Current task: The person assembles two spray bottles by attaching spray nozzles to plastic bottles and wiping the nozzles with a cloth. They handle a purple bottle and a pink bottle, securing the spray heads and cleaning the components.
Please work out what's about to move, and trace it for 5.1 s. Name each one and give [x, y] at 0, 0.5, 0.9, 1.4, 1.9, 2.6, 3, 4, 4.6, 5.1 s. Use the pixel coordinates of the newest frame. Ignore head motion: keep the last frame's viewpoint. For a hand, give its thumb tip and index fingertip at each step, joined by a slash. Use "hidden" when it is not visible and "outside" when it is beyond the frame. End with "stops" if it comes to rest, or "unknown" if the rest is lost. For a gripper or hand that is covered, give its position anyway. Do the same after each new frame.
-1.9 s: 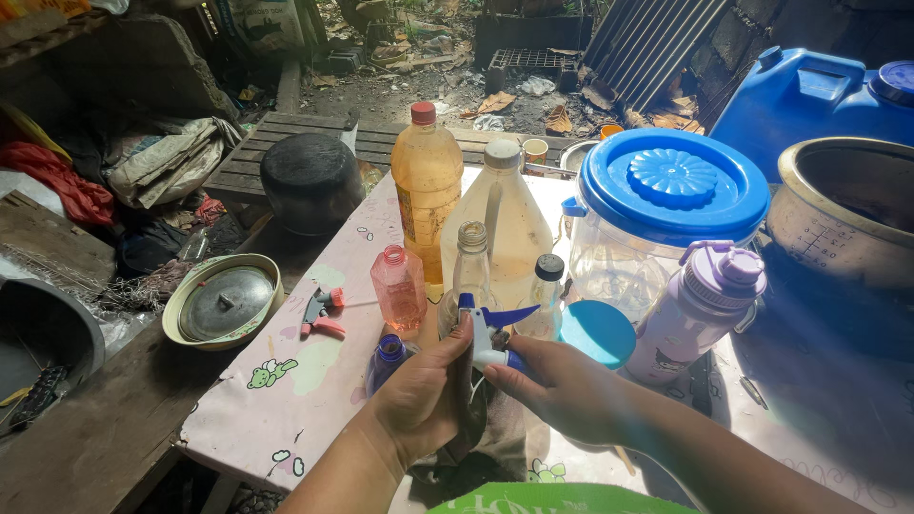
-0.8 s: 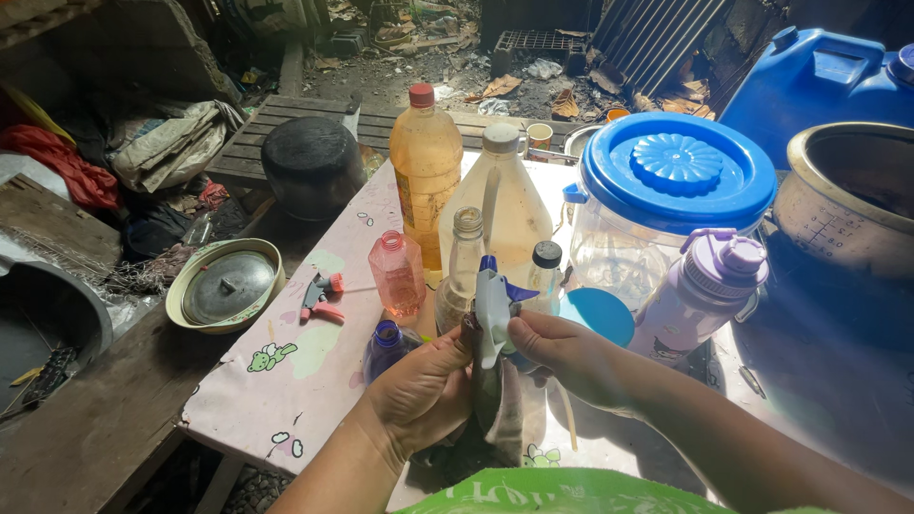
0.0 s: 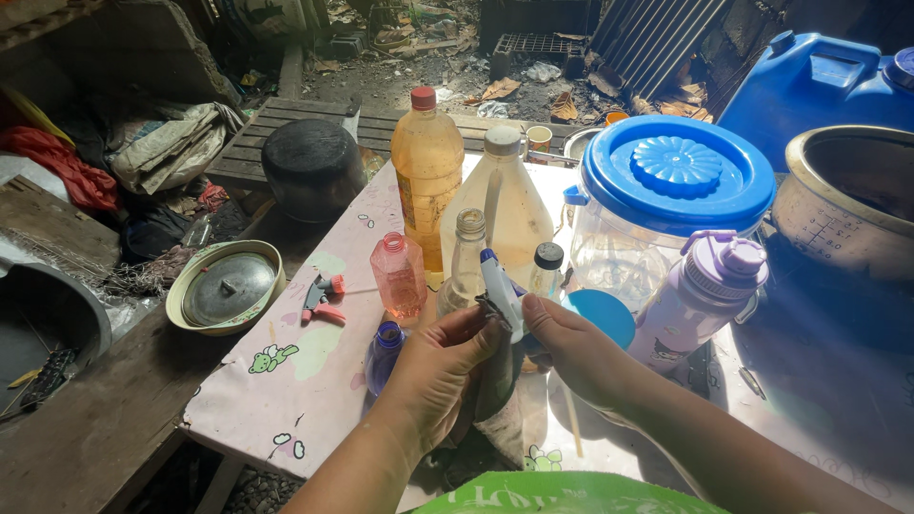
white and blue spray nozzle: [503, 297] [501, 301] [495, 308] [491, 307] [518, 298] [528, 317] [508, 292] [528, 285] [515, 322] [507, 331]
dirty grey-brown cloth: [493, 400] [500, 404] [507, 404] [507, 406] [497, 400] [480, 417] [471, 408] [457, 392] [482, 415] [485, 419]
left hand: [495, 324]/[508, 312] [484, 318]/[501, 311] [499, 339]/[503, 318] [505, 325]/[508, 312] [494, 317]/[502, 317] [504, 311]/[517, 314] [487, 300]/[497, 322] [470, 298]/[478, 299] [490, 330]/[488, 315] [484, 344]/[479, 331]
right hand: [534, 303]/[503, 323] [524, 301]/[530, 324] [524, 304]/[522, 329] [523, 301]/[519, 324] [543, 297]/[513, 315] [532, 314]/[514, 339] [527, 291]/[502, 317] [552, 274]/[529, 301] [515, 315]/[516, 339] [513, 327]/[516, 350]

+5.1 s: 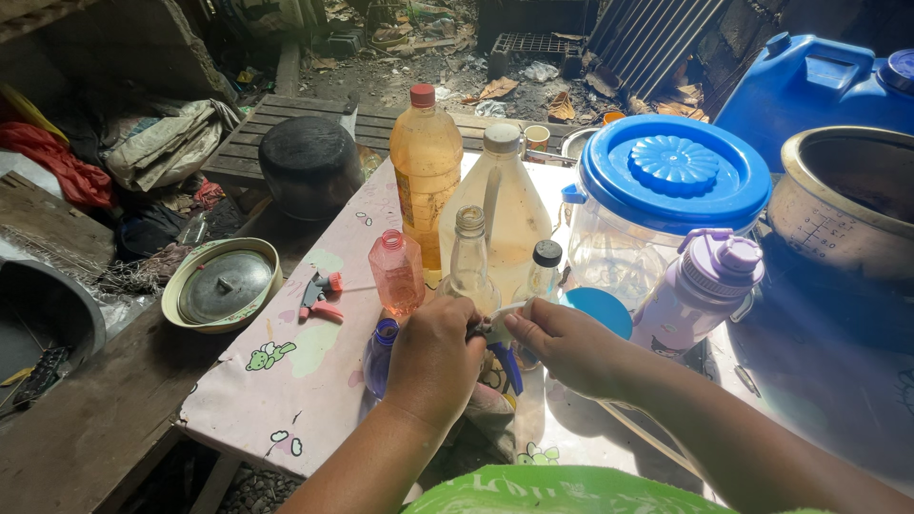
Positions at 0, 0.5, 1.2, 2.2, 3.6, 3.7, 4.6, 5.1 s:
white and blue spray nozzle: [504, 327] [510, 268] [407, 172] [457, 121] [315, 181] [313, 173] [270, 151] [242, 152]
purple plastic bottle: [380, 358] [380, 358] [317, 314] [241, 321] [147, 257] [192, 260] [73, 223] [95, 214]
dirty grey-brown cloth: [484, 407] [427, 441] [197, 355] stops
left hand: [482, 339]/[476, 327] [445, 372]/[424, 353] [385, 346]/[349, 291] [384, 361]/[399, 304] [343, 211]/[356, 214] [339, 206]/[360, 209] [278, 167]/[319, 184] [260, 141]/[287, 162]
right hand: [510, 323]/[513, 346] [527, 278]/[517, 281] [382, 204]/[397, 191] [435, 156]/[449, 137] [351, 349]/[406, 256] [362, 344]/[428, 260] [347, 288]/[367, 258] [319, 316]/[393, 216]

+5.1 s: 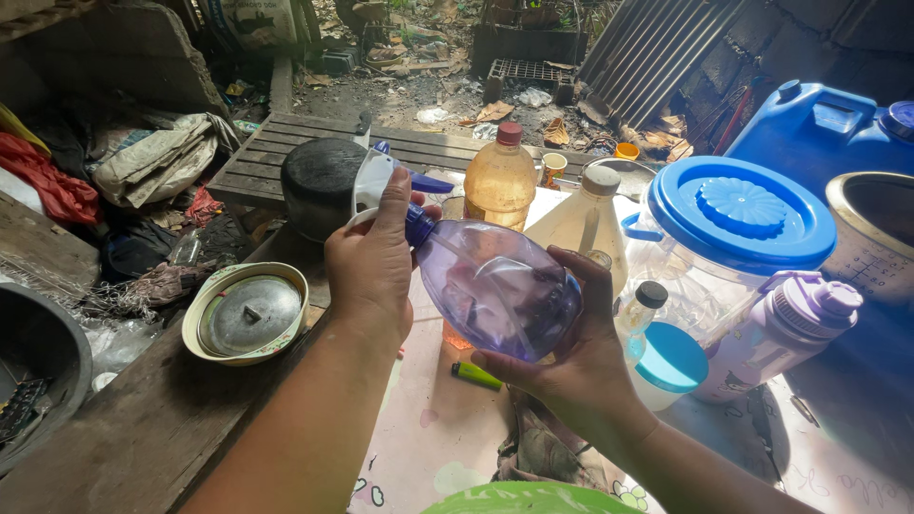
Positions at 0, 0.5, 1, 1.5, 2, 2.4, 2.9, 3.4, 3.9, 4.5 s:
white and blue spray nozzle: [377, 184] [423, 175] [387, 167] [391, 170] [381, 205] [435, 155] [380, 178] [415, 176] [407, 195] [414, 150]
purple plastic bottle: [500, 288] [514, 325] [498, 291] [502, 297] [513, 285] [526, 307] [513, 278] [532, 265] [534, 275] [521, 277]
left hand: [402, 173]/[417, 194] [445, 189]/[459, 205] [412, 166]/[429, 183] [414, 174]/[431, 192] [399, 191]/[413, 206] [466, 169]/[484, 187] [408, 167]/[418, 184] [440, 201]/[442, 186] [438, 198]/[426, 208] [444, 179]/[436, 168]
right hand: [482, 361]/[549, 253] [558, 275]/[470, 348] [577, 268]/[497, 299] [574, 260]/[517, 281] [483, 355]/[566, 274] [567, 258]/[485, 319] [535, 307]/[519, 257] [531, 313]/[584, 242] [503, 327]/[605, 252] [554, 288]/[521, 265]

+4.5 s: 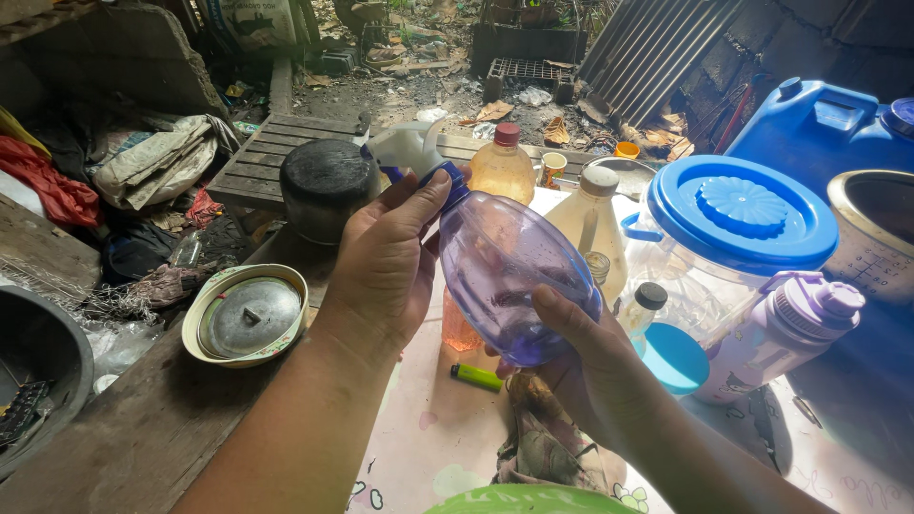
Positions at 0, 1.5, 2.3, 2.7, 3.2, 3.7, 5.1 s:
white and blue spray nozzle: [408, 151] [383, 189] [392, 147] [400, 135] [483, 143] [531, 96] [595, 135]
purple plastic bottle: [517, 280] [529, 273] [528, 283] [499, 278] [480, 312] [492, 265] [473, 276]
left hand: [438, 181]/[431, 170] [435, 195]/[419, 193] [442, 191]/[434, 158] [497, 266]/[498, 222] [518, 323]/[482, 242] [427, 248]/[479, 240] [417, 219]/[504, 258]
right hand: [550, 291]/[518, 267] [511, 346]/[584, 246] [604, 241]/[513, 269] [570, 256]/[473, 292] [498, 196]/[481, 209] [526, 147]/[514, 152] [565, 172]/[542, 139]

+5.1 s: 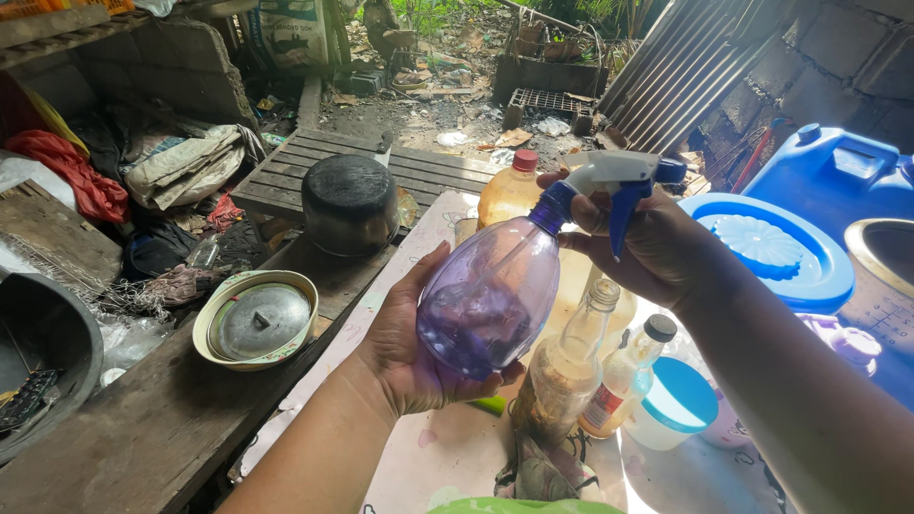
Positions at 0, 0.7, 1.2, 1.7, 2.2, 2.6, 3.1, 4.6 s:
white and blue spray nozzle: [614, 174] [644, 178] [614, 145] [601, 132] [590, 134] [610, 193] [650, 210] [626, 227]
purple plastic bottle: [488, 298] [502, 298] [506, 296] [508, 290] [503, 292] [497, 283] [501, 290] [475, 279]
left hand: [440, 241]/[520, 284] [448, 233]/[526, 274] [455, 242]/[542, 285] [453, 239]/[539, 282] [452, 242]/[518, 279] [467, 246]/[470, 256] [472, 243]/[486, 264] [433, 238]/[467, 244]
right hand: [584, 207]/[563, 174] [603, 218]/[556, 183] [569, 200]/[533, 188] [581, 187]/[551, 179] [591, 187]/[552, 191] [566, 212]/[559, 227] [592, 250]/[584, 226] [714, 271]/[606, 171]

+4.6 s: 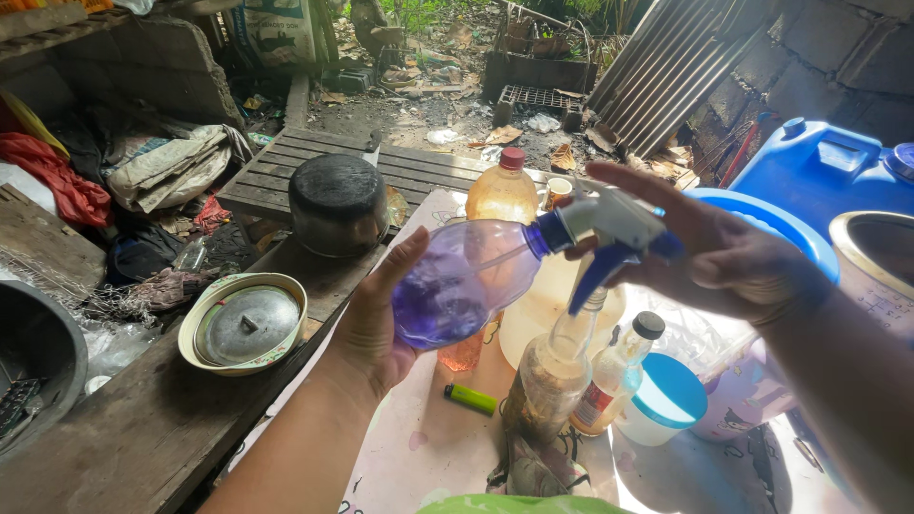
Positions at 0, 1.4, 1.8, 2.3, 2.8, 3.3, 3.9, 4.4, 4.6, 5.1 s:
white and blue spray nozzle: [611, 226] [491, 177] [430, 195] [398, 167] [445, 185] [412, 268] [453, 296] [501, 330] [496, 336] [505, 312]
purple plastic bottle: [461, 280] [536, 323] [523, 322] [526, 286] [557, 292] [491, 372] [491, 430] [520, 469] [515, 462] [509, 447]
dirty grey-brown cloth: [541, 463] [541, 463] [541, 463] [541, 463] [541, 463] [541, 463] [568, 468] [551, 413] [559, 476] [522, 387]
left hand: [417, 239]/[454, 245] [472, 212]/[481, 219] [500, 214]/[471, 205] [475, 180]/[451, 172] [390, 204]/[438, 216] [520, 380]/[497, 337] [507, 419]/[500, 376] [551, 459]/[513, 387] [560, 454]/[494, 386] [537, 484]/[500, 411]
right hand: [698, 269]/[591, 169] [494, 331]/[533, 260] [484, 356]/[520, 245] [590, 255]/[514, 277] [622, 258]/[538, 279] [564, 354]/[500, 421] [598, 389]/[574, 385] [530, 366]/[514, 358] [501, 367]/[498, 368] [503, 333]/[494, 348]

